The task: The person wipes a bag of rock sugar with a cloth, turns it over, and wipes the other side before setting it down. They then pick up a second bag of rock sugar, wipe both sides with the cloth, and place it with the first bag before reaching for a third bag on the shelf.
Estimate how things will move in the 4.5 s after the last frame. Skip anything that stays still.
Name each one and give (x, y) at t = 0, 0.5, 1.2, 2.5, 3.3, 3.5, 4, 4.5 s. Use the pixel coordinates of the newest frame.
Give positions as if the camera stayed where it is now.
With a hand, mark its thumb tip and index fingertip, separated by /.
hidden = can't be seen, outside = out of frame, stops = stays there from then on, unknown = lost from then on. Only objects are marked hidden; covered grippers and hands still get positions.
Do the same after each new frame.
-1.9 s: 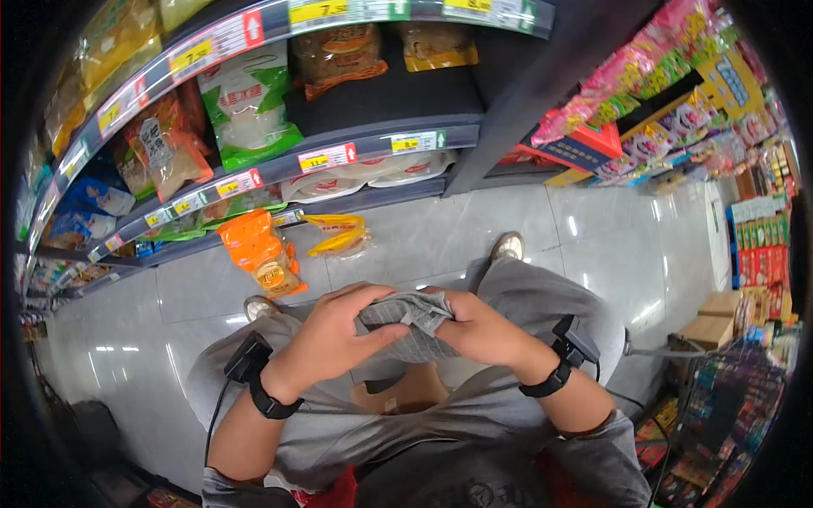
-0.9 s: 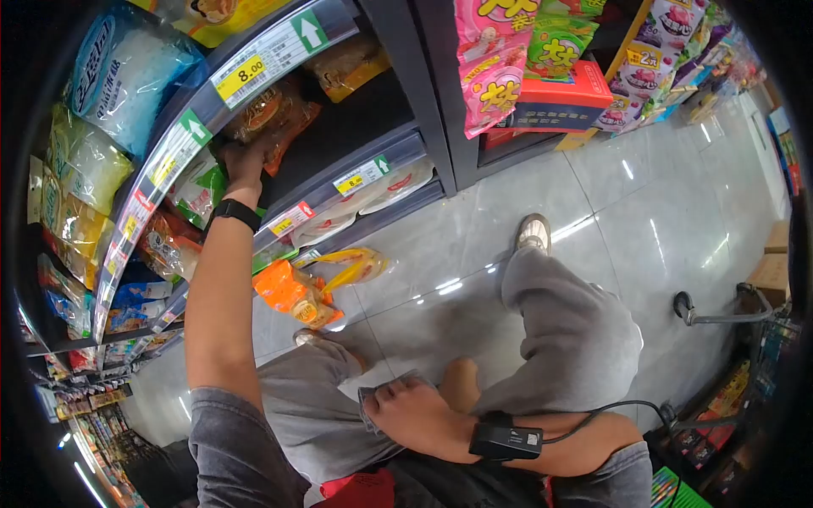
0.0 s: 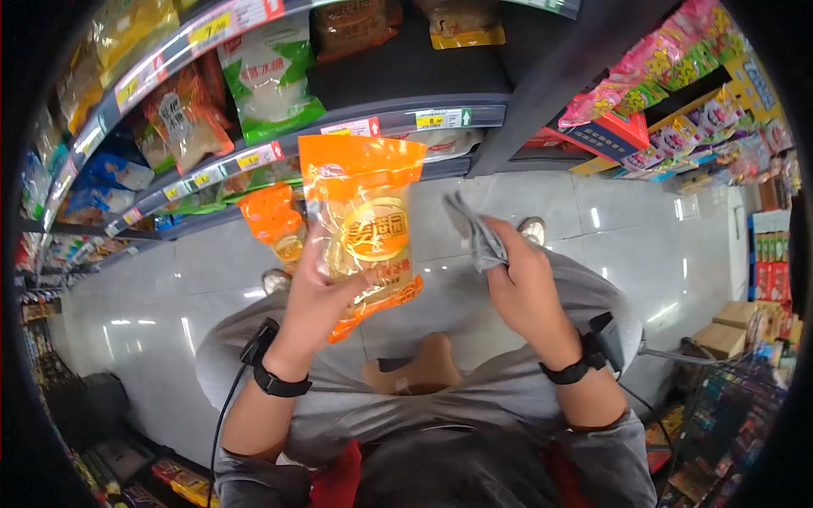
gray striped cloth: (480, 236) (368, 275) (394, 237) (373, 309) (487, 243) (470, 246) (392, 274) (354, 356)
orange bag of rock sugar: (363, 235) (399, 281) (372, 263) (330, 227) (430, 266) (422, 260) (389, 266) (388, 268)
left hand: (375, 276)/(344, 211) (398, 343)/(393, 296) (376, 304)/(365, 260) (295, 252)/(335, 237) (390, 279)/(373, 252) (392, 273)/(386, 251) (391, 274)/(408, 261) (332, 260)/(404, 265)
right hand: (496, 270)/(480, 225) (399, 317)/(355, 268) (423, 282)/(392, 221) (412, 341)/(382, 310) (455, 274)/(441, 243) (445, 278)/(444, 236) (399, 319)/(396, 274) (401, 406)/(346, 382)

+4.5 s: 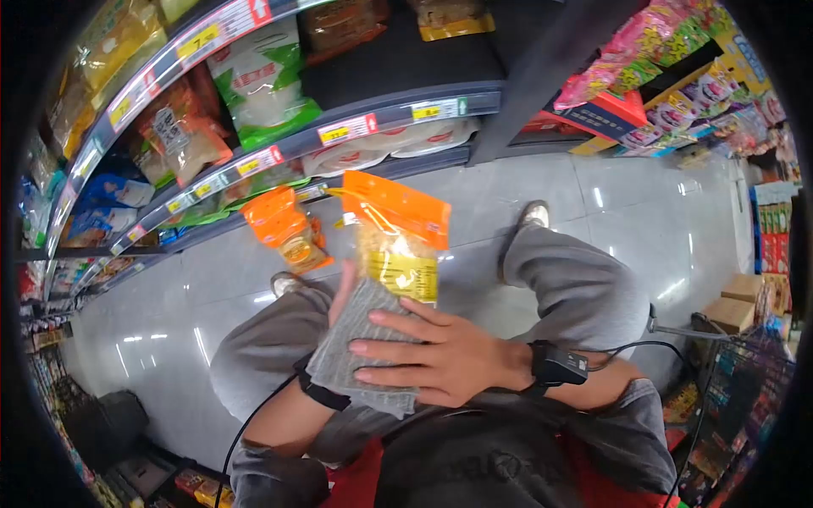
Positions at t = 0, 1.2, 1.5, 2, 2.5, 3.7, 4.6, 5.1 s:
gray striped cloth: (366, 349) (362, 321) (376, 297) (406, 236) (430, 278) (413, 315) (396, 306) (399, 320)
orange bag of rock sugar: (394, 260) (351, 258) (325, 251) (351, 258) (394, 271) (362, 313) (293, 261) (308, 260)
left hand: (338, 257)/(410, 256) (294, 233)/(363, 213) (262, 241)/(320, 210) (286, 243)/(344, 219) (394, 276)/(370, 229) (336, 319)/(345, 314) (268, 256)/(271, 251) (315, 270)/(313, 261)
right hand: (416, 396)/(360, 375) (415, 374)/(359, 349) (415, 343)/(372, 305) (437, 279)/(417, 234) (427, 269)/(424, 264) (422, 337)/(417, 315) (413, 327)/(404, 313) (418, 336)/(406, 324)

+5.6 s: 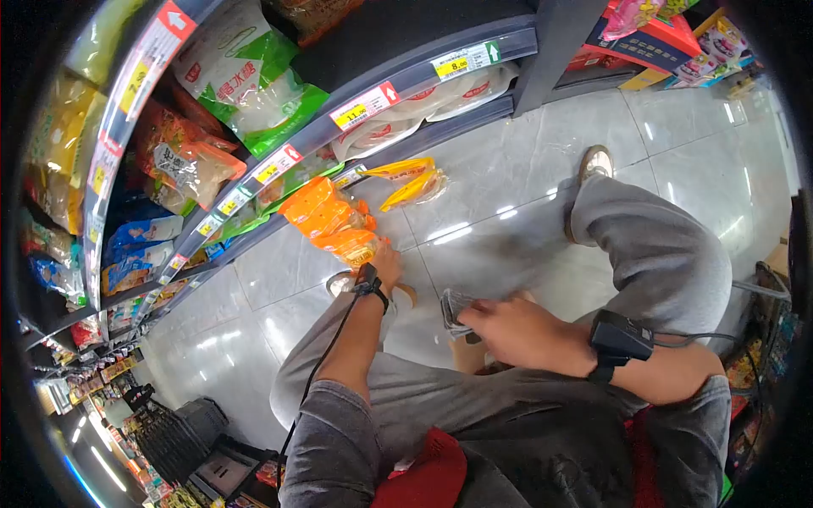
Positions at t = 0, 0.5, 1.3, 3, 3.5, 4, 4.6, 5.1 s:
gray striped cloth: (456, 311) (462, 295) (451, 332) hidden hidden (568, 283) (464, 288) (458, 307)
yellow bag of rock sugar: outside outside outside hidden outside (343, 259) (454, 255) (467, 259)
left hand: (396, 263)/(392, 255) (378, 247)/(376, 240) (468, 229)/(465, 215) unknown

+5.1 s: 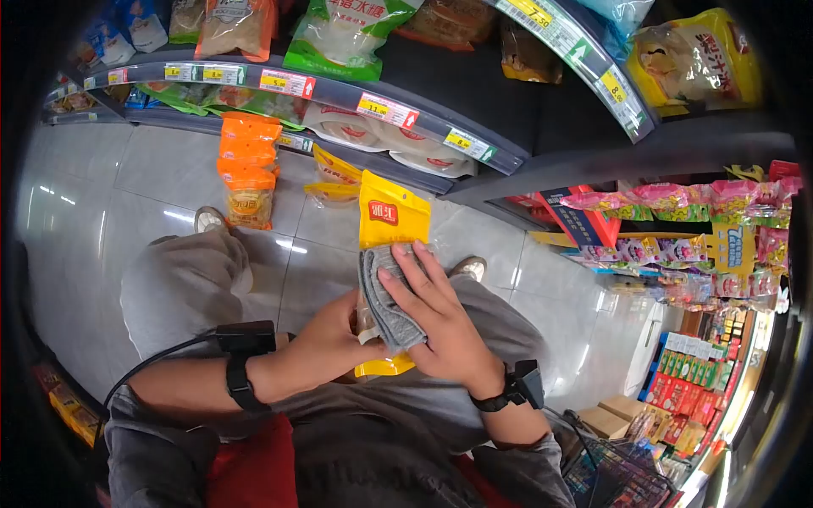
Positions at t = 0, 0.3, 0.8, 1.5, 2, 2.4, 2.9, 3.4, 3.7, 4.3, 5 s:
gray striped cloth: (390, 296) (381, 314) (370, 312) (433, 269) (387, 291) (377, 303) (402, 278) (441, 250) (457, 246) (389, 270) (384, 285)
yellow bag of rock sugar: (391, 269) (390, 264) (390, 275) (388, 280) (387, 281) (381, 279) (404, 299) (402, 301) (398, 282) (345, 250) (368, 256)
left hand: (397, 350)/(397, 297) (398, 337)/(397, 283) (385, 359)/(387, 303) (387, 327)/(391, 295) (379, 332)/(389, 302) (382, 341)/(389, 293) (392, 370)/(398, 334) (393, 370)/(403, 331) (390, 356)/(401, 312) (312, 233)/(354, 224) (332, 246)/(374, 247)
right hand: (410, 331)/(383, 276) (396, 359)/(362, 303) (381, 355)/(353, 300) (437, 315)/(432, 256) (407, 338)/(379, 283) (404, 350)/(364, 309) (416, 324)/(398, 259) (440, 277)/(443, 229) (453, 269)/(459, 222) (408, 317)/(392, 265) (397, 330)/(380, 279)

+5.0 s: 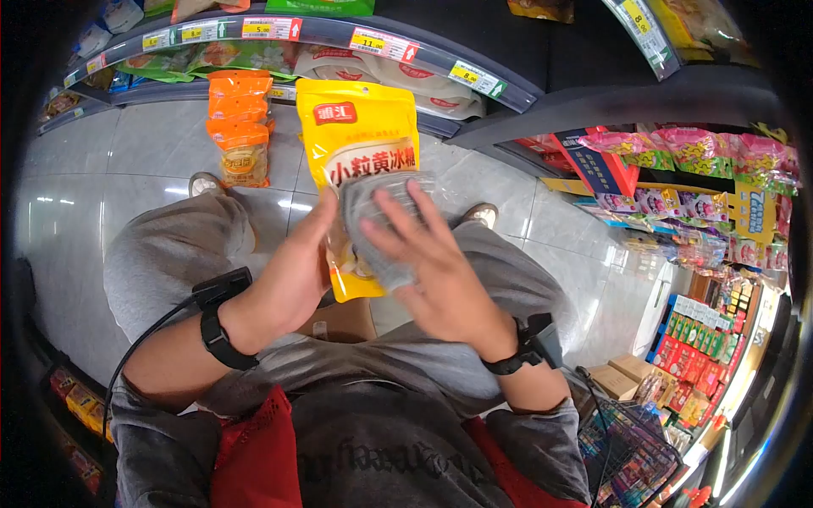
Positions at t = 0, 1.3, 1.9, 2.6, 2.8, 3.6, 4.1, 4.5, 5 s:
gray striped cloth: (385, 226) (503, 241) (457, 238) (451, 260) (430, 260) (393, 257) (394, 240) (452, 190) (387, 252)
yellow bag of rock sugar: (360, 185) (417, 202) (416, 193) (403, 207) (376, 229) (387, 261) (380, 271) (380, 249) (313, 190)
left hand: (321, 184)/(373, 184) (339, 198)/(369, 190) (350, 249)/(360, 190) (370, 207)/(367, 169) (349, 198)/(383, 197) (364, 236)/(412, 244) (385, 260)/(411, 252) (351, 221)/(405, 239) (269, 170)/(350, 165)
right hand: (403, 280)/(380, 219) (465, 230)/(480, 204) (429, 238)/(442, 209) (408, 259)/(422, 221) (414, 269)/(416, 221) (400, 301)/(368, 274) (403, 282)/(387, 211) (444, 232)/(449, 167) (405, 298)/(375, 230)

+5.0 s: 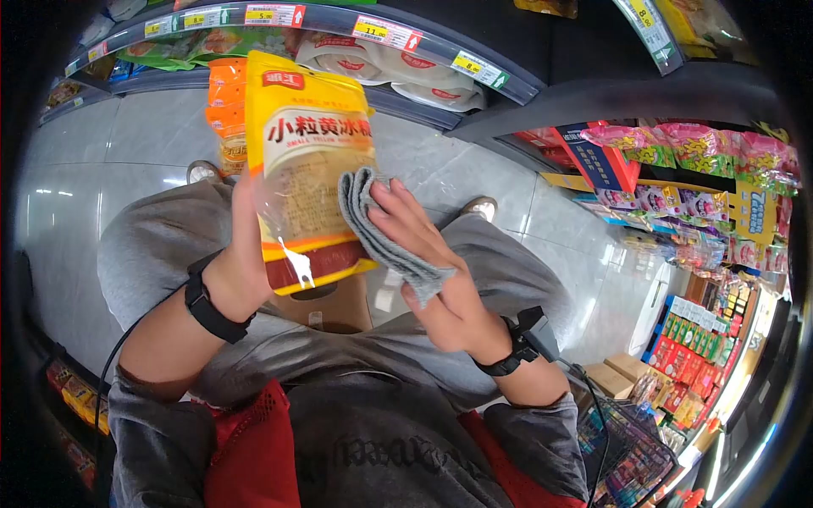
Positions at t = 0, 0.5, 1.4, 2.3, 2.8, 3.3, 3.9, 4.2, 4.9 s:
gray striped cloth: (385, 235) (479, 193) (472, 197) (454, 234) (377, 253) (442, 243) (480, 224) (448, 237) (434, 221)
yellow bag of rock sugar: (311, 171) (329, 171) (338, 179) (331, 172) (319, 175) (393, 221) (416, 202) (396, 214) (336, 195)
left hand: (267, 150)/(350, 148) (290, 140)/(373, 154) (309, 151)/(370, 163) (303, 138)/(365, 145) (290, 143)/(345, 144) (390, 226)/(382, 181) (389, 227)/(356, 165) (342, 169)/(342, 114) (317, 199)/(318, 196)
right hand: (403, 283)/(374, 211) (524, 205)/(483, 174) (521, 197)/(481, 178) (483, 257)/(444, 238) (411, 303)/(380, 248) (452, 215)/(425, 217) (449, 218)/(444, 208) (448, 248)/(433, 213) (458, 245)/(446, 221)

